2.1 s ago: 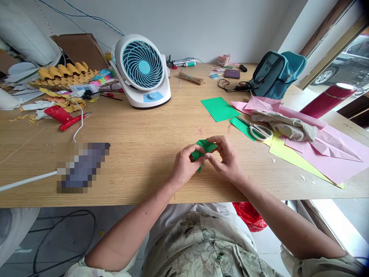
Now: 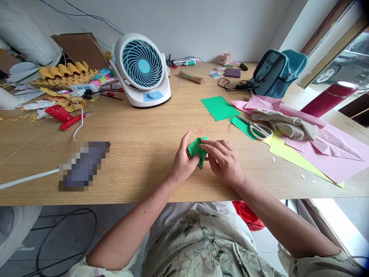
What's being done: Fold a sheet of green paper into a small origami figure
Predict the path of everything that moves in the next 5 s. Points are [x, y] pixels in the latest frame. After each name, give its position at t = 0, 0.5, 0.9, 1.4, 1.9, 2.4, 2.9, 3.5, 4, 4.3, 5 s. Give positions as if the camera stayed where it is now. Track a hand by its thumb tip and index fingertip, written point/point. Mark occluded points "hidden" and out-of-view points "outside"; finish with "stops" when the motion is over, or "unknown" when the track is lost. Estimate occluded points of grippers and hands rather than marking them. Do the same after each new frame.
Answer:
left hand: [202, 156]/[194, 132] [203, 154]/[198, 135] [207, 153]/[201, 139] [205, 151]/[202, 144] [202, 152]/[201, 147] [206, 151]/[201, 154] [202, 151]/[202, 142] [202, 149]/[202, 144] [204, 146]/[201, 145] [203, 147]/[198, 141] [203, 155]/[201, 143]
right hand: [209, 154]/[199, 147] [208, 153]/[202, 147] [211, 150]/[204, 144] [208, 150]/[203, 143] [207, 154]/[203, 149] [209, 151]/[209, 151] [209, 156]/[195, 151] [207, 157]/[200, 153] [211, 153]/[204, 148] [213, 149]/[212, 139] [209, 150]/[209, 150]

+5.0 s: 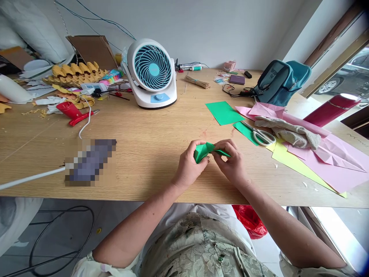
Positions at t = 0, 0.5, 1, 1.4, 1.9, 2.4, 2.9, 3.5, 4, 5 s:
folded green origami paper: [206, 151] [207, 151] [213, 152] [213, 154] [211, 152] [205, 150] [206, 151] [205, 156] [206, 166] [209, 166]
left hand: [208, 157]/[206, 145] [203, 155]/[205, 143] [205, 156]/[215, 155] [203, 157]/[216, 161] [202, 155]/[213, 155] [197, 154]/[207, 152] [197, 155]/[204, 154] [205, 154]/[201, 149] [206, 162]/[209, 160] [204, 161]/[207, 160]
right hand: [214, 152]/[214, 153] [214, 157]/[210, 156] [216, 156]/[215, 149] [213, 159]/[212, 150] [213, 159]/[213, 150] [214, 160]/[212, 160] [216, 156]/[216, 157] [221, 157]/[219, 157] [218, 162]/[214, 155] [213, 155]/[215, 155]

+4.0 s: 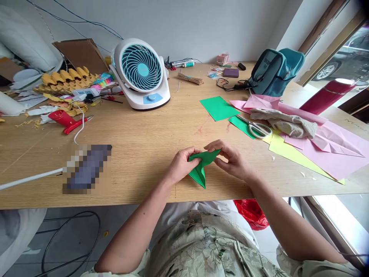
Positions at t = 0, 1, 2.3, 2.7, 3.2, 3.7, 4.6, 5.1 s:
folded green origami paper: [202, 165] [205, 164] [205, 162] [207, 160] [211, 156] [205, 156] [201, 153] [201, 161]
left hand: [202, 160]/[205, 158] [200, 159]/[203, 158] [207, 163]/[206, 156] [207, 161]/[208, 154] [210, 159]/[210, 153] [206, 154]/[199, 148] [202, 151]/[204, 151] [202, 152]/[208, 147]
right hand: [214, 159]/[208, 153] [208, 153]/[210, 152] [209, 153]/[209, 150] [207, 156]/[208, 149] [215, 144]/[217, 143] [208, 153]/[208, 150] [201, 157]/[202, 149] [201, 157]/[205, 157]

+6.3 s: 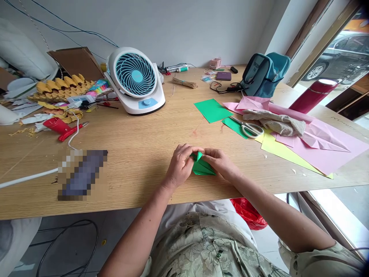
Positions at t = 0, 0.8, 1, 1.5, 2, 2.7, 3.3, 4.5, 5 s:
left hand: [191, 158]/[203, 154] [196, 155]/[200, 156] [195, 155]/[200, 157] [192, 157]/[199, 158] [208, 165]/[206, 158] [204, 182]/[209, 176] [201, 182]/[208, 175] [203, 189]/[207, 178] [203, 191]/[206, 181]
right hand: [198, 157]/[200, 161] [197, 156]/[200, 161] [197, 158]/[199, 160] [196, 161]/[199, 159] [212, 166]/[218, 170] [216, 167]/[209, 165] [211, 168]/[207, 171] [209, 171]/[207, 170] [205, 174]/[205, 171]

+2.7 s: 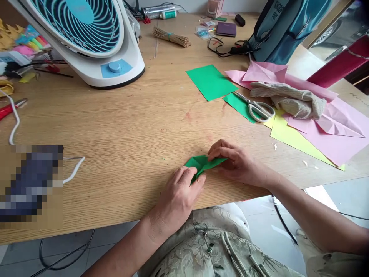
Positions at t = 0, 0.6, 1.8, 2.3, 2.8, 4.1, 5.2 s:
folded green origami paper: [202, 165] [201, 164] [195, 164] [193, 167] [194, 167] [189, 170] [189, 172]
left hand: [202, 185]/[207, 177] [198, 185]/[206, 176] [200, 194]/[205, 179] [200, 196]/[203, 182] [202, 201]/[201, 184] [200, 206]/[198, 190] [202, 209]/[195, 193]
right hand: [216, 165]/[208, 163] [209, 165]/[205, 170] [208, 168]/[205, 169] [202, 176]/[202, 171] [191, 171]/[197, 153] [198, 177]/[188, 159] [201, 190]/[194, 182]

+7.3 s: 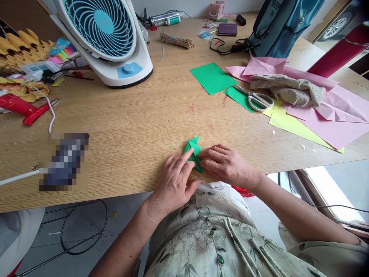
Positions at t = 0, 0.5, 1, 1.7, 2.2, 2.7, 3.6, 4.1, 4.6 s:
folded green origami paper: [194, 152] [194, 152] [195, 152] [195, 148] [196, 152] [194, 153] [187, 160] stops
left hand: [198, 178]/[197, 169] [194, 169]/[197, 152] [194, 169]/[199, 154] [200, 160]/[202, 147] [196, 165]/[202, 147] [186, 163]/[193, 148] [174, 153]/[181, 157] [178, 155]/[180, 150] [177, 153]/[181, 145]
right hand: [204, 167]/[203, 167] [204, 169]/[203, 169] [214, 174]/[199, 171] [214, 182]/[199, 173] [218, 177]/[205, 177] [205, 153]/[192, 150] [193, 156]/[179, 149] [191, 161]/[177, 152] [190, 162]/[184, 161]

